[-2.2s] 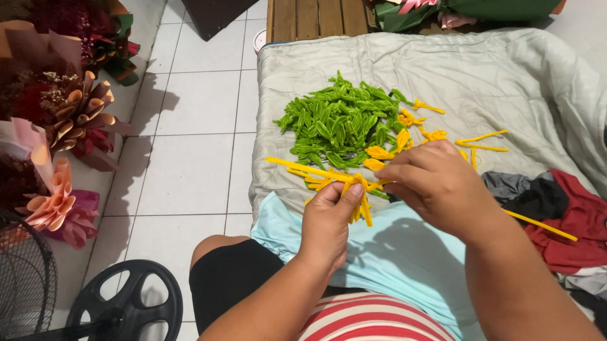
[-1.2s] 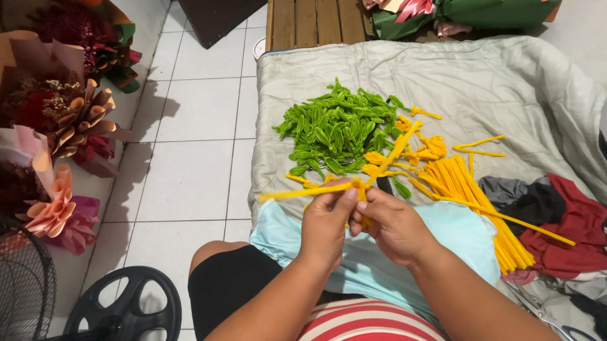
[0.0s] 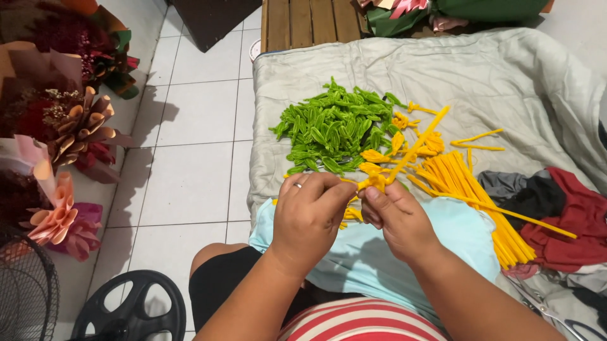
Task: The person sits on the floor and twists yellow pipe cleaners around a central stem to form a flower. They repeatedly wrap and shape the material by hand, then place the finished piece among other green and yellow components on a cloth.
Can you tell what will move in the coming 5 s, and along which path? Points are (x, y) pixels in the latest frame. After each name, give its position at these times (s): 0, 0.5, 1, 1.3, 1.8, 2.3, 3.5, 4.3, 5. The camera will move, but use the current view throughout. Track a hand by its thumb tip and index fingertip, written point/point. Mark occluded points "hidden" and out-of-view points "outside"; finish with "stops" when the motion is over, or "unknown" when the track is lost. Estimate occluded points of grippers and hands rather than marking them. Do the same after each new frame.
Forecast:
yellow pipe cleaner petal with long stem: (374, 183) (374, 183) (378, 184) (379, 187) (382, 185) (374, 184) (306, 168) (293, 171) (290, 173)
left hand: (344, 184)/(353, 190) (352, 185)/(357, 191) (356, 190)/(360, 195) (356, 189)/(364, 199) (358, 188)/(368, 180) (348, 186)/(342, 186) (308, 172)/(317, 170) (298, 176)/(306, 174) (293, 180)/(301, 174)
right hand: (373, 188)/(361, 198) (371, 187)/(363, 211) (377, 192)/(365, 207) (372, 193)/(362, 209) (380, 193)/(364, 203) (374, 187)/(363, 208) (329, 197)/(329, 194) (328, 222)/(317, 214) (351, 176)/(351, 168)

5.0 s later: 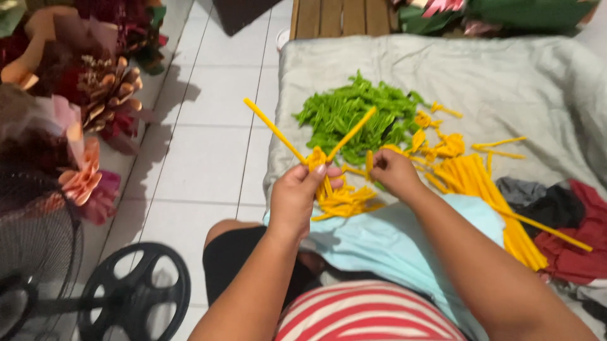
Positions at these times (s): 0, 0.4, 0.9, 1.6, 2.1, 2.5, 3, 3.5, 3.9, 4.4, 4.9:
yellow pipe cleaner petal with long stem: (318, 160) (338, 160) (363, 172) (367, 171) (364, 172) (366, 170) (364, 173) (365, 173) (369, 178) (366, 178) (361, 176)
short yellow pipe cleaner: (369, 164) (386, 183) (412, 152) (375, 179) (374, 181) (375, 182) (374, 186) (373, 191) (375, 198) (380, 179) (386, 175)
left hand: (321, 167)/(327, 163) (343, 168)/(349, 165) (370, 178)/(367, 186) (368, 181)/(363, 173) (367, 180)/(365, 172) (364, 176)/(367, 169) (372, 177)/(368, 170) (368, 172)/(373, 166) (376, 182)/(383, 182) (379, 186)/(376, 176) (371, 182)/(364, 173)
right hand: (372, 172)/(372, 164) (387, 185)/(377, 165) (415, 151)/(427, 141) (387, 177)/(381, 159) (379, 184)/(383, 166) (378, 178)/(385, 167) (383, 178)/(383, 177) (383, 182)/(383, 176) (381, 185)/(381, 183) (387, 176)/(388, 173) (410, 167)/(431, 110)

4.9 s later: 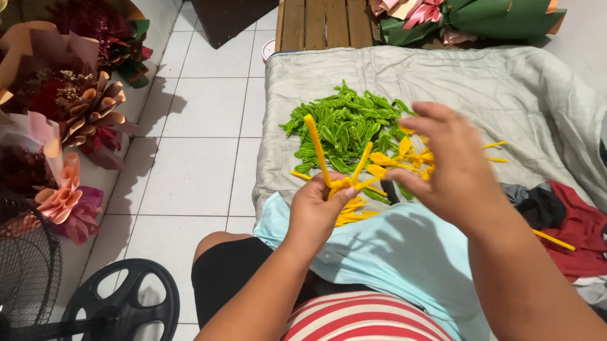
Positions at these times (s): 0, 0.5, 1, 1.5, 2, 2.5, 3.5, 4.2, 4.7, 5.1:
yellow pipe cleaner petal with long stem: (342, 185) (352, 186) (354, 190) (357, 191) (361, 191) (361, 191) (360, 187) (364, 186) (362, 182) (374, 177)
short yellow pipe cleaner: (366, 183) (364, 192) (367, 196) (369, 197) (374, 203) (375, 203) hidden hidden hidden hidden
left hand: (352, 190)/(345, 182) (360, 192)/(352, 181) (363, 194)/(359, 185) (367, 195)/(360, 186) (366, 194)/(361, 187) (365, 193)/(368, 186) (365, 194)/(364, 188) (365, 191)/(368, 194) (362, 186)/(363, 179) (348, 177)/(351, 182)
right hand: (387, 175)/(403, 120) (371, 190)/(367, 184) (377, 200)/(375, 193) (388, 188)/(379, 191) (375, 201)/(377, 193) (383, 199)/(377, 196) (376, 188)/(387, 174) (382, 190)/(374, 207) (368, 194)/(361, 213) (377, 189)/(369, 205)

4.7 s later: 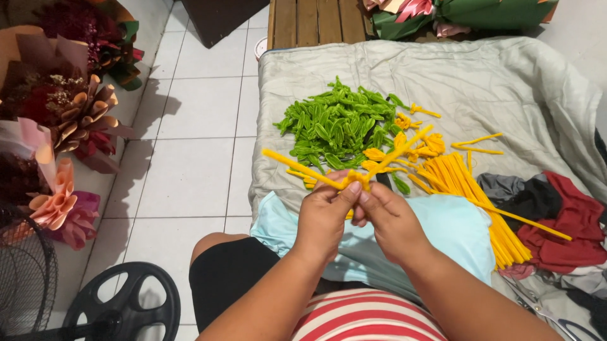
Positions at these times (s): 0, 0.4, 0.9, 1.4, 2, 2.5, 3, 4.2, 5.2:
yellow pipe cleaner petal with long stem: (357, 180) (368, 175) (372, 176) (366, 187) (363, 192) (362, 192) (361, 190) (338, 177) (343, 168)
short yellow pipe cleaner: hidden hidden hidden hidden hidden hidden hidden (315, 194) (320, 173)
left hand: (357, 184)/(358, 176) (342, 175)/(345, 180) (354, 189)/(357, 185) (358, 191)/(354, 182) (352, 184)/(353, 187) (355, 178)/(355, 184) (358, 174)/(365, 187) (316, 207)/(314, 202) (314, 169)/(311, 169)
right hand: (362, 191)/(357, 211) (372, 186)/(364, 203) (375, 190)/(374, 208) (362, 197)/(360, 215) (357, 197)/(364, 228) (356, 197)/(351, 217) (363, 190)/(357, 224) (338, 179)/(334, 194) (345, 172)/(337, 182)

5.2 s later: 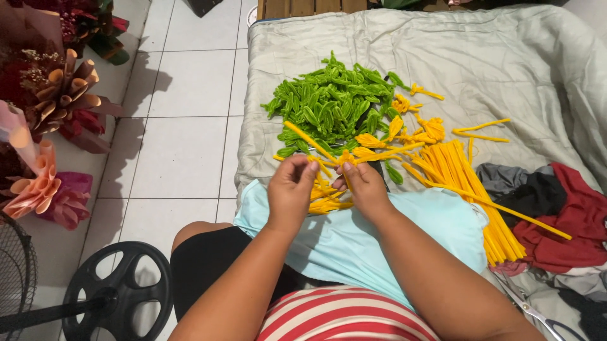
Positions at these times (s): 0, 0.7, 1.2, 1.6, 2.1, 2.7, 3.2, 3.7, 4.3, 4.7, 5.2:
yellow pipe cleaner petal with long stem: (346, 159) (345, 163) (346, 163) (354, 160) (355, 162) (361, 162) (354, 165) (348, 166) stops
short yellow pipe cleaner: (320, 167) (333, 171) (336, 172) (343, 165) (345, 167) (354, 176) (347, 185) (339, 168) (343, 174) (344, 182) (340, 188)
left hand: (312, 163)/(310, 162) (333, 168)/(323, 170) (341, 167)/(336, 169) (341, 170)/(337, 166) (341, 172)/(340, 166) (347, 174)/(347, 166) (339, 179)/(340, 173) (332, 173)/(337, 174) (336, 172)/(337, 169) (342, 172)/(336, 181) (334, 182)/(327, 182)
right hand: (348, 163)/(338, 174) (348, 167)/(341, 182) (350, 165)/(343, 186) (357, 163)/(348, 183) (353, 166)/(350, 161) (356, 162)/(353, 161) (348, 166)/(343, 162) (349, 169)/(348, 169) (339, 167)/(331, 175) (349, 173)/(347, 171) (336, 167)/(327, 170)

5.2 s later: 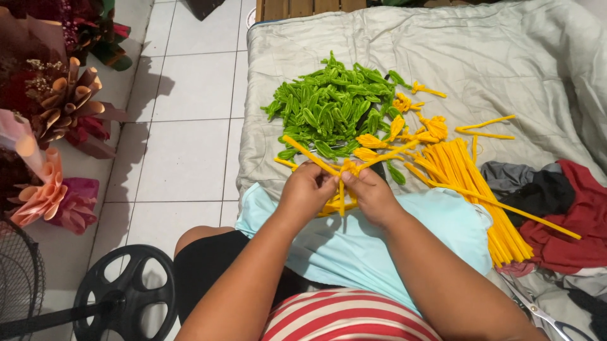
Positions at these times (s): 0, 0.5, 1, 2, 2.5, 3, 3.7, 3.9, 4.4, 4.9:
yellow pipe cleaner petal with long stem: (348, 169) (348, 165) (345, 164) (346, 175) (357, 180) (371, 188) (374, 185) (373, 186) (372, 185) (380, 196)
left hand: (336, 180)/(328, 180) (341, 174)/(336, 171) (340, 167)/(333, 162) (359, 179)/(356, 197) (346, 164)/(353, 201) (358, 182)/(354, 213) (371, 193)/(363, 206) (375, 192)/(365, 224) (377, 186)/(372, 224) (383, 212)/(391, 232)
right hand: (336, 166)/(328, 169) (349, 170)/(345, 184) (343, 170)/(345, 194) (346, 166)/(347, 163) (356, 160)/(354, 167) (355, 167)/(356, 170) (359, 162)/(365, 168) (362, 157)/(367, 163) (370, 166)/(368, 162) (393, 188)/(393, 184)

